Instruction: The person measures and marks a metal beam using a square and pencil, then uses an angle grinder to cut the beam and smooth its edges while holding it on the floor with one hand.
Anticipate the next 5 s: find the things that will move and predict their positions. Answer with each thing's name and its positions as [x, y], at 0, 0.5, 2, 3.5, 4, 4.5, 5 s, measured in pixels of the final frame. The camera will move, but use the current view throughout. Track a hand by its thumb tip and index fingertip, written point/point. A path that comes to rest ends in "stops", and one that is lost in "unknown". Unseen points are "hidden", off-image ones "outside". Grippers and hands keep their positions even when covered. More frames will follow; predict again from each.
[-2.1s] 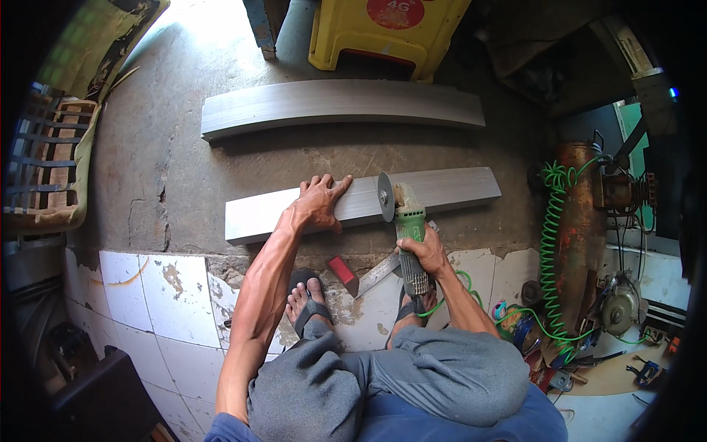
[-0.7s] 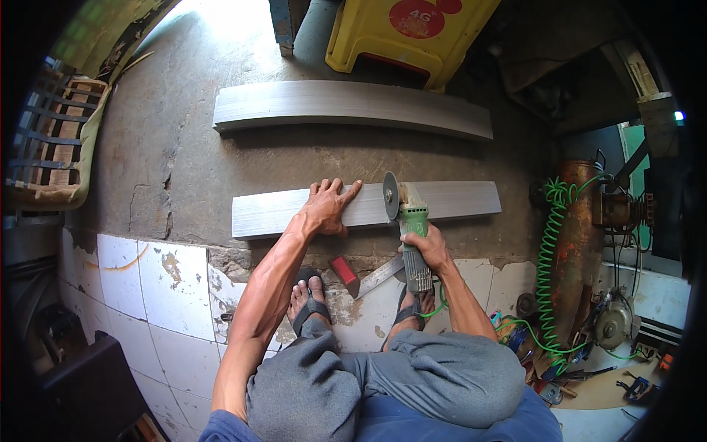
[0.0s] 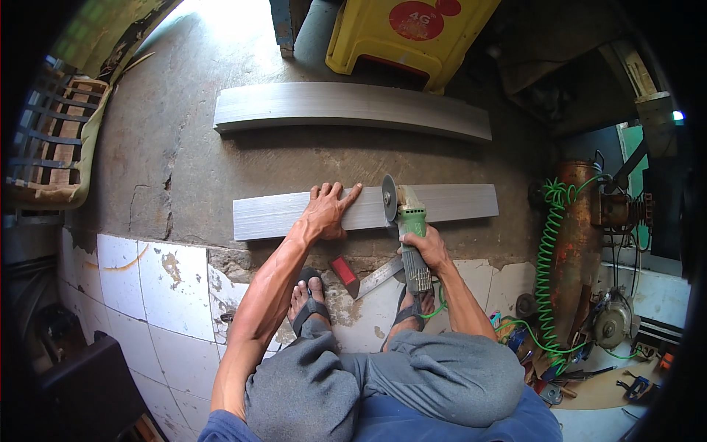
straight silver metal beam: [368, 208] [368, 211] [385, 200] stops
green angle grinder: [411, 225] [413, 224] [489, 236] [497, 258] [482, 251] [483, 256] [500, 261]
steel try square with red handle: [368, 283] [368, 283] [368, 283] [348, 276] [334, 252] [336, 240] [361, 190]
left hand: [339, 233]/[359, 183] [339, 235]/[360, 185] [439, 308]/[467, 292] [349, 300]/[345, 285] [347, 279]/[338, 267] [341, 268]/[335, 260] [367, 218]/[359, 214]
right hand: [403, 234]/[405, 230] [405, 230]/[405, 226] [488, 239]/[474, 229] [494, 255]/[497, 251] [478, 248]/[485, 249] [481, 251]/[491, 255] [444, 261]/[443, 252]

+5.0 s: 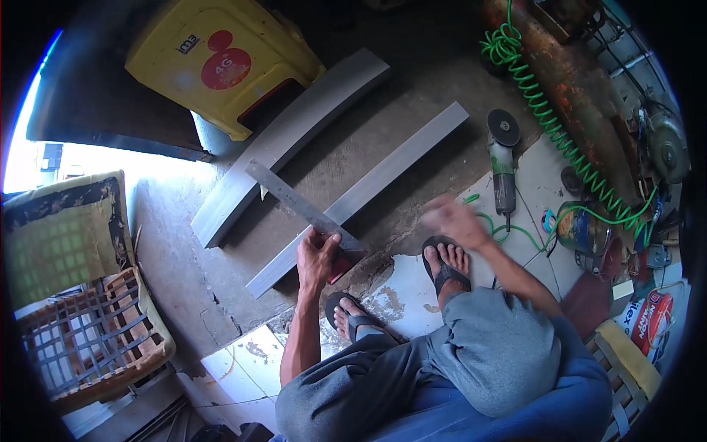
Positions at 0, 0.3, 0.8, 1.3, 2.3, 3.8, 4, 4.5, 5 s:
steel try square with red handle: [315, 217] [331, 203] [329, 191] [329, 191] [329, 190] [329, 189] [328, 189] [328, 195] [337, 198]
dark pencil: hidden hidden hidden hidden hidden [345, 202] [349, 208] [376, 240] [382, 215]
left hand: [337, 233]/[331, 232] [337, 226]/[313, 206] [353, 249]/[336, 198] [346, 249]/[337, 198] [345, 246]/[337, 199] [344, 244]/[337, 200] [345, 244]/[337, 201] [345, 248]/[331, 203] [330, 246]/[316, 211]
right hand: [435, 213]/[432, 203] [353, 240]/[357, 245] [355, 224]/[359, 232] [371, 227]/[374, 236] [437, 249]/[451, 240] [352, 200]/[355, 199] [357, 209]/[364, 209] [367, 254]/[384, 250] [367, 222]/[376, 230]

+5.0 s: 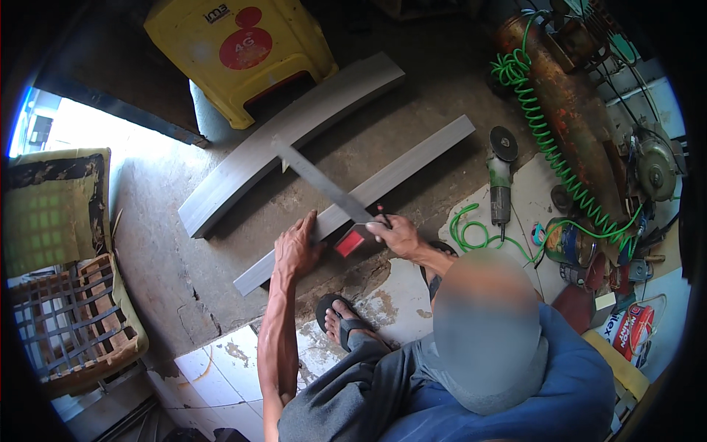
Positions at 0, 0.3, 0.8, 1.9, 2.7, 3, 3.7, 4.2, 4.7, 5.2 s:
straight silver metal beam: [355, 200] [364, 210] [376, 213] [370, 211] [370, 211] [370, 211] [370, 211] [370, 211] [372, 210] [361, 208]
steel try square with red handle: [337, 197] [379, 194] [352, 216] [351, 213] [352, 210] [351, 211] [348, 208] [351, 211] [368, 215] [377, 192]
dark pencil: [384, 217] [418, 232] [388, 244] [390, 223] [367, 208] [369, 211] [365, 213] [401, 258] [402, 228] [417, 221]
left hand: [326, 245]/[314, 208] [339, 258]/[334, 232] [358, 278]/[352, 230] [362, 273]/[364, 225] [366, 273]/[363, 227] [367, 273]/[364, 229] [367, 273]/[366, 227] [367, 273]/[365, 227] [347, 260]/[327, 210] [330, 248]/[331, 227]
right hand: [368, 223]/[375, 232] [401, 234]/[409, 246] [376, 248]/[379, 257] [390, 227]/[388, 210] [372, 210]/[368, 200] [371, 213]/[367, 203] [371, 214]/[366, 205] [410, 264]/[406, 255] [391, 237]/[392, 240] [407, 226]/[409, 235]

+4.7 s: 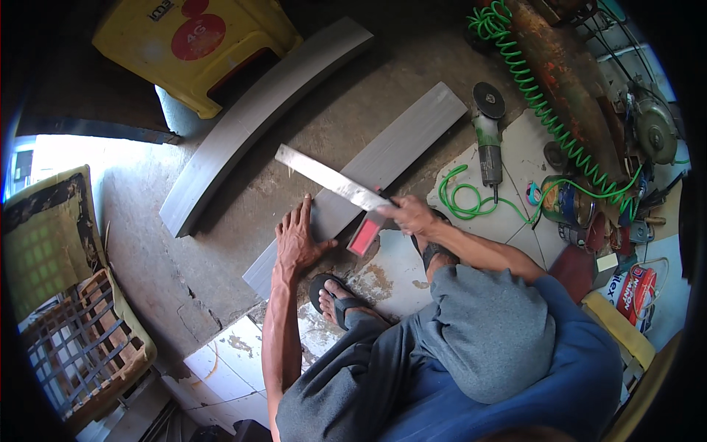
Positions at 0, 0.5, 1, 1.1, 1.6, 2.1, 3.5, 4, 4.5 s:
green angle grinder: [488, 135] [488, 135] [488, 135] [488, 135] [488, 135] [488, 135] [490, 134] [478, 147] [437, 147]
steel try square with red handle: [348, 189] [354, 163] [326, 186] [325, 183] [321, 179] [319, 180] [225, 319] [239, 318] [239, 318]
dark pencil: [388, 198] [401, 189] [365, 208] [362, 206] [358, 204] [347, 188] hidden hidden hidden
left hand: [334, 237]/[306, 188] [315, 226]/[312, 205] [348, 237]/[326, 197] [358, 238]/[333, 193] [350, 233]/[333, 191] [350, 234]/[336, 191] [255, 317]/[241, 319] [301, 260]/[288, 251] [461, 249]/[425, 179]
right hand: [376, 208]/[379, 211] [391, 195]/[395, 205] [355, 216]/[363, 224] [353, 213]/[363, 221] [351, 212]/[356, 220] [359, 196]/[357, 182] [483, 141]/[481, 142] [470, 169]/[466, 139] [461, 144]/[416, 118]

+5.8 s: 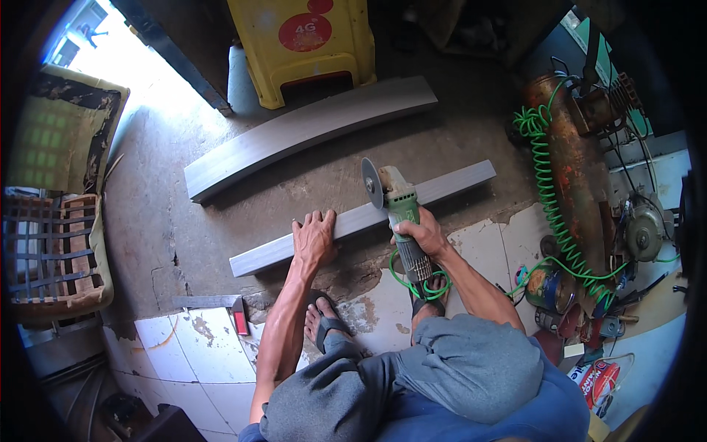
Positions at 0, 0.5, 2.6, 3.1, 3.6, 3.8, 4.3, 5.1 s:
green angle grinder: [403, 212] [392, 218] [392, 220] [393, 222] [394, 226] [394, 227] stops
right hand: [398, 224]/[396, 214] [392, 226]/[392, 212] [392, 228]/[393, 217] [393, 230]/[395, 220] [396, 235]/[395, 220] [396, 236]/[395, 221] [397, 239]/[397, 224] [399, 241]/[398, 227]

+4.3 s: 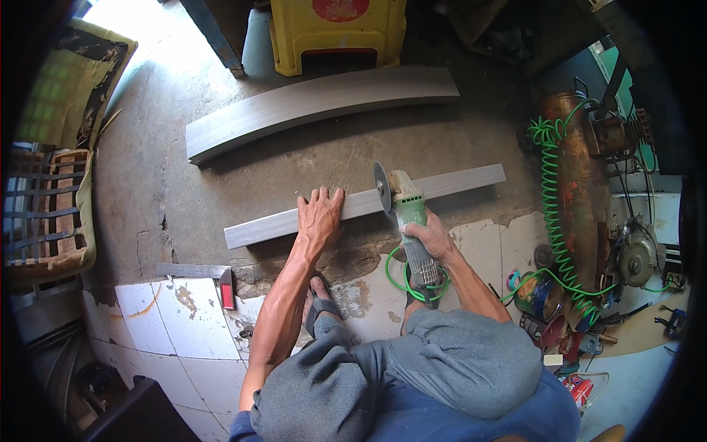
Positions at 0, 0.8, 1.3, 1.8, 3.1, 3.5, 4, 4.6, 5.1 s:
straight silver metal beam: [366, 203] [365, 198] [364, 195] [364, 193] stops
left hand: [339, 223]/[337, 193] [339, 220]/[337, 188] [339, 217]/[336, 184] [339, 214]/[336, 180] [339, 211]/[335, 178] stops
right hand: [404, 225]/[403, 211] [406, 228]/[404, 214] [406, 228]/[405, 214] [405, 229]/[405, 218] [405, 233]/[404, 223] [404, 233]/[404, 223] [403, 233]/[403, 226] [402, 234]/[403, 228] [402, 236]/[402, 233]

